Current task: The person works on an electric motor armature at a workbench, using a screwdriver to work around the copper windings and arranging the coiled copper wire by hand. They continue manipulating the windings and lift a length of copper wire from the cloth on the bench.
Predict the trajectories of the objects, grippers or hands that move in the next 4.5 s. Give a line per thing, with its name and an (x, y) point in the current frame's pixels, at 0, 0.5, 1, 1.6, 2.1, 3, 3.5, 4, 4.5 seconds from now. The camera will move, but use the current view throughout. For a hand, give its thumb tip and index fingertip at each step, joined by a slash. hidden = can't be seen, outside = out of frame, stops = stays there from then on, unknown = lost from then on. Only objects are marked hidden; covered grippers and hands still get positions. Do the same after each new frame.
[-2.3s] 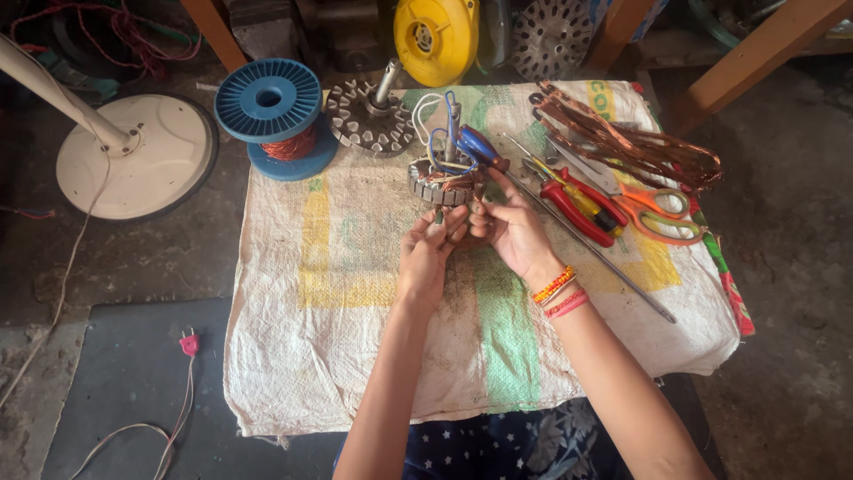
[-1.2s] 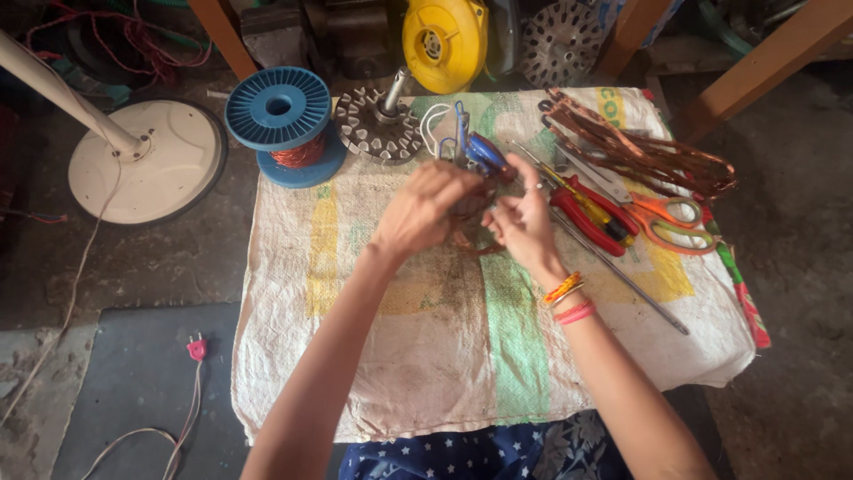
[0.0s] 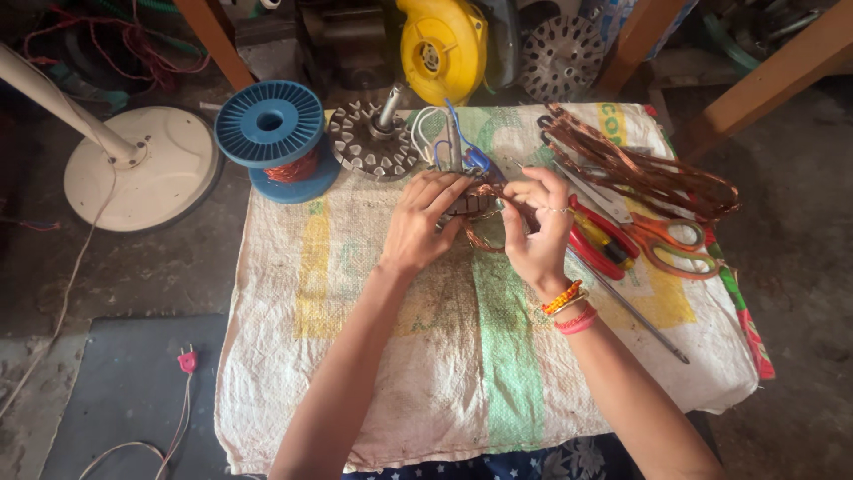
small copper wire coil: (486, 231) (481, 233) (485, 236) (489, 243) stops
left hand: (458, 223)/(466, 177) (462, 224)/(464, 178) (462, 229)/(469, 186) (451, 226)/(481, 187) (455, 226)/(484, 193) (454, 228)/(487, 196) (456, 227)/(484, 196) (462, 225)/(482, 193) (462, 223)/(478, 184)
right hand: (505, 199)/(529, 162) (482, 202)/(496, 159) (486, 211)/(503, 189) (482, 214)/(498, 184) (485, 220)/(502, 208) (494, 223)/(528, 213) (495, 219)/(529, 206) (502, 204)/(534, 196) (500, 237)/(508, 223)

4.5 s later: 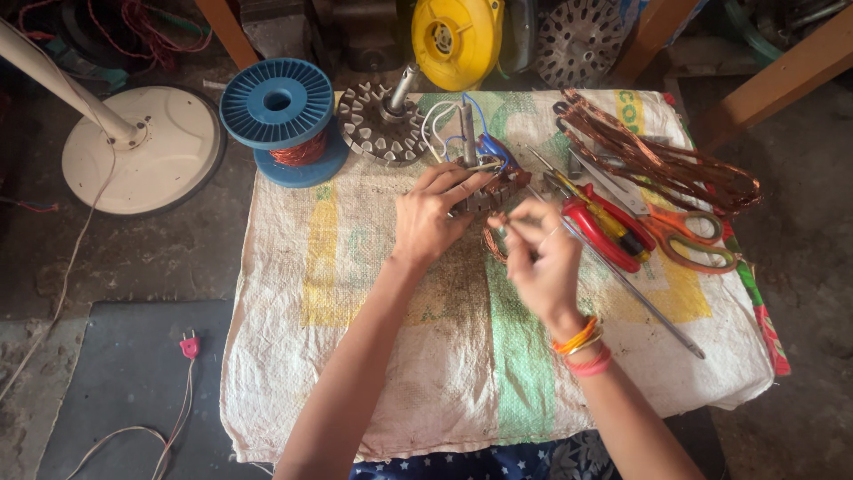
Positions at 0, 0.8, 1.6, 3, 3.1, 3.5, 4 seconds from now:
motor armature with shaft and blue and white leads: (480, 188) (468, 175) (485, 182) (480, 190) (480, 189) (478, 196) (475, 198)
small copper wire coil: (501, 237) (515, 209) (533, 211) (518, 219) (519, 219) (519, 227) (515, 234)
left hand: (469, 213)/(487, 173) (464, 203)/(467, 154) (473, 205)/(485, 165) (472, 214)/(489, 177) (472, 216)/(489, 179) (468, 225)/(489, 188) (471, 246)/(497, 196)
right hand: (508, 227)/(517, 213) (488, 242)/(496, 220) (567, 202)/(592, 147) (505, 191)/(503, 182) (505, 195)/(506, 186) (501, 208)/(508, 204) (496, 218)/(501, 225)

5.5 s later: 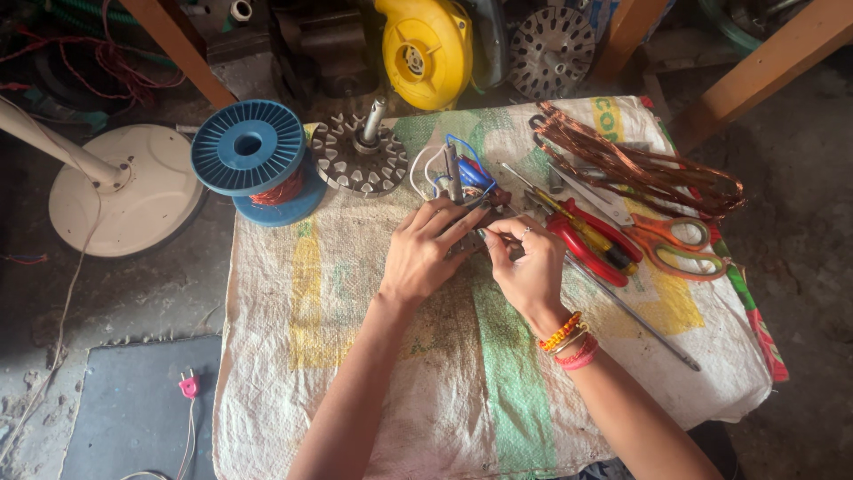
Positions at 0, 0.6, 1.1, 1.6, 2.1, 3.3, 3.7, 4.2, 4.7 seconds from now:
left hand: (471, 252)/(479, 207) (459, 240)/(475, 195) (462, 242)/(477, 198) (464, 240)/(480, 200) (466, 242)/(482, 202) stops
right hand: (489, 231)/(490, 229) (499, 231)/(492, 220) (504, 225)/(501, 221) (502, 229)/(498, 226) (501, 224)/(493, 211) (508, 225)/(507, 219) (500, 228)/(504, 227) (508, 224)/(507, 225) (509, 227)/(510, 227)

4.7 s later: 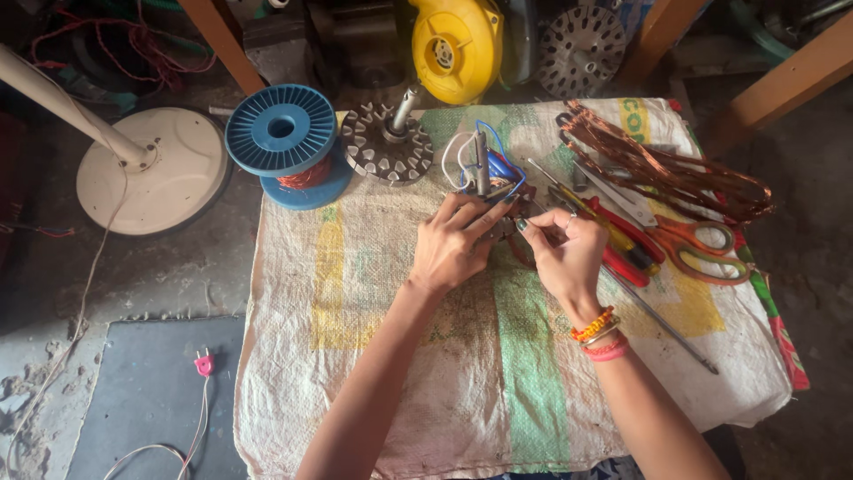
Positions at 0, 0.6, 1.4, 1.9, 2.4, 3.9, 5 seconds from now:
motor armature with shaft and blue and white leads: (489, 208) (492, 210) (484, 195) (475, 187) (477, 191) (488, 208) (473, 193)
small copper wire coil: (522, 245) (527, 245) (535, 223) (533, 202) (530, 215) (522, 258) (444, 265)
yellow tester screwdriver: (612, 231) (612, 231) (612, 231) (612, 231) (612, 231) (612, 231) (616, 184)
left hand: (486, 240)/(507, 201) (493, 240)/(513, 202) (477, 222)/(489, 180) (477, 212)/(472, 163) (478, 217)/(478, 172) (475, 236)/(504, 203) (444, 213)/(436, 223)
right hand: (526, 226)/(527, 226) (529, 229)/(531, 225) (585, 200)/(577, 190) (516, 230)/(527, 190) (503, 237)/(497, 230) (557, 282)/(546, 257) (661, 170)/(659, 133)

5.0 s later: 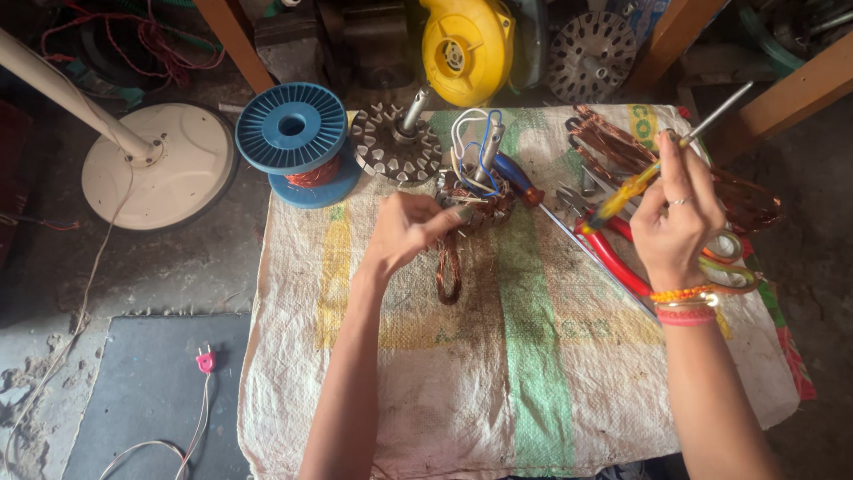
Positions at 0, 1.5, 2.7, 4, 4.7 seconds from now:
small copper wire coil: (448, 267) (451, 268) (469, 275) (470, 285) (460, 282)
yellow tester screwdriver: (632, 189) (574, 147) (581, 139) (550, 133) (549, 129)
left hand: (449, 215)/(440, 225) (459, 226)/(463, 228) (473, 235)/(471, 229) (480, 245)/(450, 262) (465, 244)/(465, 234)
right hand: (670, 177)/(668, 140) (517, 176)/(502, 187) (511, 182)/(501, 202) (496, 192)/(491, 207) (496, 184)/(487, 198)

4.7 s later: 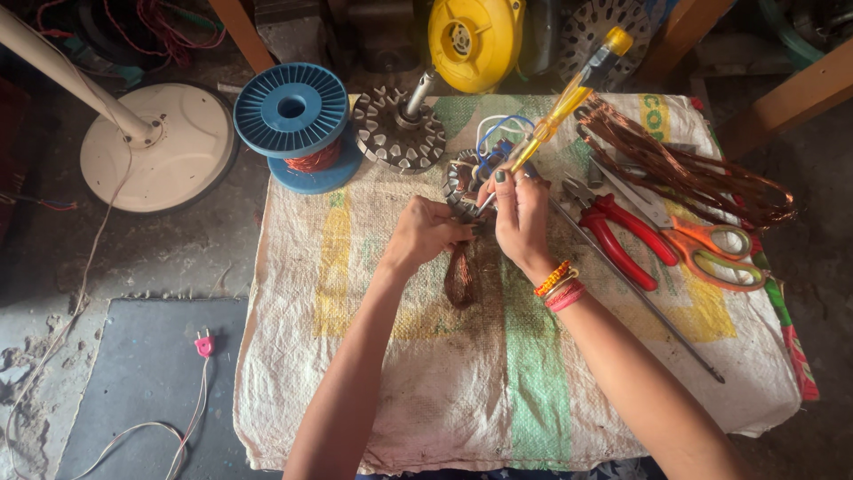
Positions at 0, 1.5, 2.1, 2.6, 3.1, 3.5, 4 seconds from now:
small copper wire coil: (461, 272) (444, 265) (443, 265) (441, 262) stops
yellow tester screwdriver: (557, 116) (563, 134) (559, 149) (583, 161) (576, 185) (594, 172) (599, 173)
left hand: (466, 234)/(467, 224) (445, 225)/(460, 220) (448, 227)/(454, 224) (434, 222)/(444, 223) (437, 218)/(450, 216) (437, 212)/(443, 222) (452, 222)/(456, 208)
right hand: (500, 174)/(491, 188) (492, 182)/(479, 196) (484, 190)/(478, 188) (489, 196)/(486, 195) (484, 202)/(482, 200) (494, 185)/(488, 183) (495, 183)/(488, 180)

